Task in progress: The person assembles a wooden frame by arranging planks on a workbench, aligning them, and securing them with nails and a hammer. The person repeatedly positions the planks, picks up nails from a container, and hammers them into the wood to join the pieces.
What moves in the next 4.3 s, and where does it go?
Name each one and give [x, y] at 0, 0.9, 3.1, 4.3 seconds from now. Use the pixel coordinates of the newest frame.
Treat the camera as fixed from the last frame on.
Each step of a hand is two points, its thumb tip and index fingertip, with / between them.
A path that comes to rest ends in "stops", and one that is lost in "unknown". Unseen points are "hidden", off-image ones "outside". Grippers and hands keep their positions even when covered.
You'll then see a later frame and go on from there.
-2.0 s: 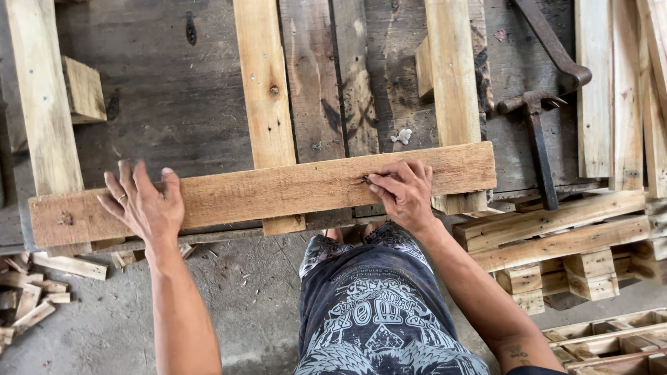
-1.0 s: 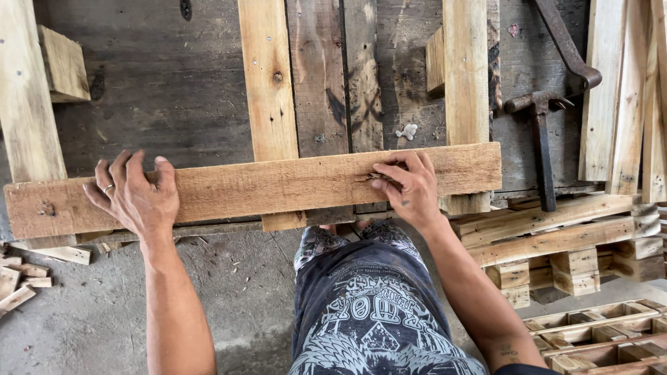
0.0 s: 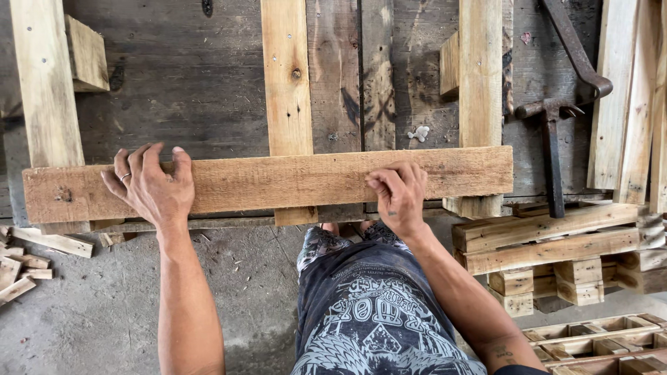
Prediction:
reddish-brown wooden plank: [269, 182] [254, 175] [299, 198] [327, 195]
left hand: [175, 151]/[165, 151] [154, 208]/[141, 189] [160, 178]/[72, 161] [389, 221]/[413, 176]
right hand: [363, 184]/[367, 183] [552, 171]/[557, 160] [478, 208]/[481, 193] [426, 221]/[432, 198]

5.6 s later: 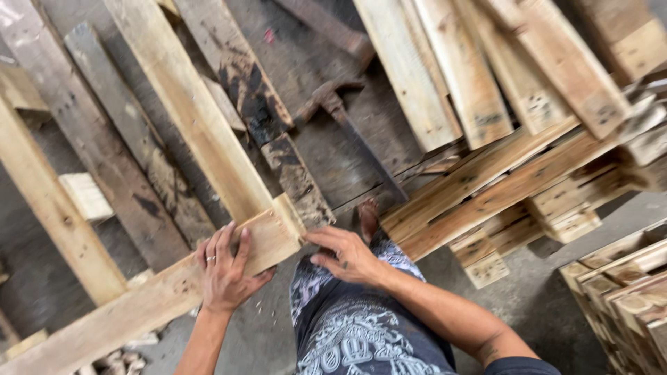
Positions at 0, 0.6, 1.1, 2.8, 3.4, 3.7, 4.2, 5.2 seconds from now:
reddish-brown wooden plank: [141, 304] [119, 310] [164, 279] [81, 176] stops
pale whitish wooden plank: [404, 63] [404, 63] [404, 63] outside outside [261, 49] [63, 175] [106, 316]
left hand: [273, 271]/[246, 229] [288, 251]/[248, 204] [67, 354]/[92, 337] [118, 240]/[120, 246] [170, 249]/[162, 248] [172, 228]/[166, 220] [151, 173]/[154, 155] [133, 278]/[169, 273]
right hand: [313, 260]/[304, 237] [394, 144]/[400, 116] [331, 201]/[327, 168] [433, 105]/[457, 48] [502, 90]/[432, 68] [418, 157]/[383, 111] [366, 182]/[306, 201] [327, 194]/[281, 169]

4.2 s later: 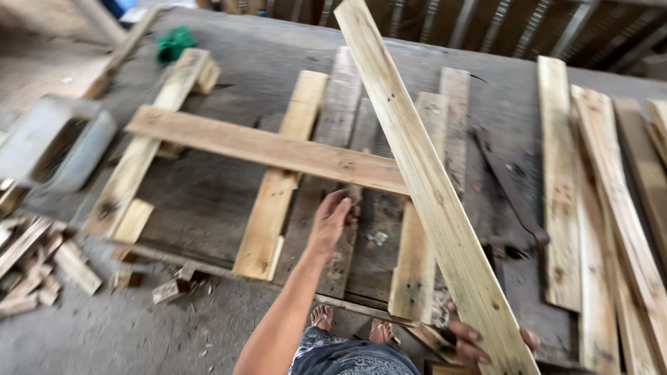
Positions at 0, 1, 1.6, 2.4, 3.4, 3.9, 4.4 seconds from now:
pale whitish wooden plank: [429, 187] [256, 253] [240, 257] [314, 265] [321, 263] [324, 260] [340, 270]
left hand: [348, 199]/[352, 191] [243, 243]/[255, 261] [230, 272]/[222, 280] [369, 330]/[376, 282] [371, 338]/[377, 284] [360, 340]/[367, 286] [357, 336]/[367, 285]
right hand: [532, 333]/[453, 307] [421, 313]/[403, 267] [430, 311]/[437, 267] [399, 339]/[422, 319] [398, 343]/[411, 328] [397, 343]/[406, 328] [396, 340]/[405, 325]

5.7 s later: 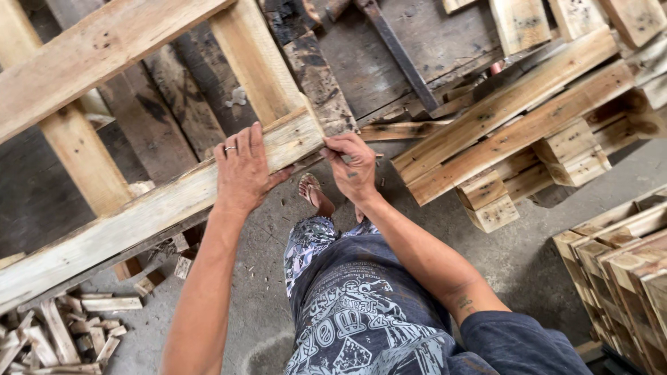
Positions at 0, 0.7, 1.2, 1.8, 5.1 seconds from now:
pale whitish wooden plank: [151, 214] [153, 212] [144, 212] [143, 201] [33, 274]
rusty claw hammer: [394, 47] [394, 47] [394, 47] [387, 19] hidden
left hand: [293, 175]/[255, 123] [294, 170]/[254, 118] [310, 164]/[262, 109] [313, 145]/[261, 91] outside
right hand: [323, 148]/[324, 140] [326, 143]/[325, 138] [351, 141]/[348, 122] [390, 48]/[407, 29] unknown

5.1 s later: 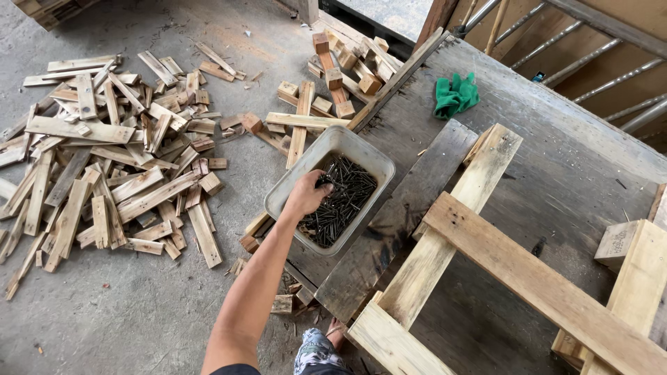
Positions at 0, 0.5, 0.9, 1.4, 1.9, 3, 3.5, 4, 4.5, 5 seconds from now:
handful of dark nails: [324, 183] [321, 194] [327, 218] [386, 371] outside outside outside outside outside outside
left hand: [333, 184]/[327, 177] [323, 173]/[324, 175] [332, 204]/[340, 209] [388, 363]/[394, 373] [435, 344]/outside outside outside outside outside outside

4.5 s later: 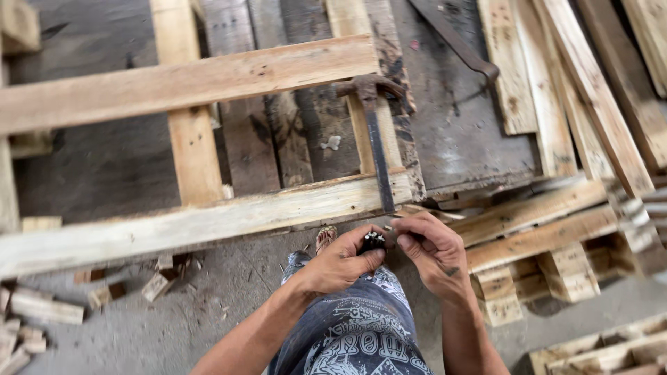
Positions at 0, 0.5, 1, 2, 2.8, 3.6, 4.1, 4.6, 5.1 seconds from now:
handful of dark nails: [372, 243] [359, 248] [316, 237] [309, 241] [309, 246] [315, 251] stops
left hand: [386, 253]/[394, 244] [379, 252]/[376, 232] [291, 233]/[317, 214] [254, 235]/[315, 211] [249, 243]/[312, 212] [257, 246]/[324, 216] [259, 247]/[325, 217] [258, 255]/[321, 219] [263, 256]/[322, 218]
right hand: [399, 240]/[395, 224] [370, 248]/[367, 243] [345, 234]/[340, 234] [328, 253]/[319, 231] [329, 276]/[310, 231] [328, 283]/[301, 240] [325, 266]/[307, 235] [325, 245]/[314, 231] [324, 241]/[318, 234]

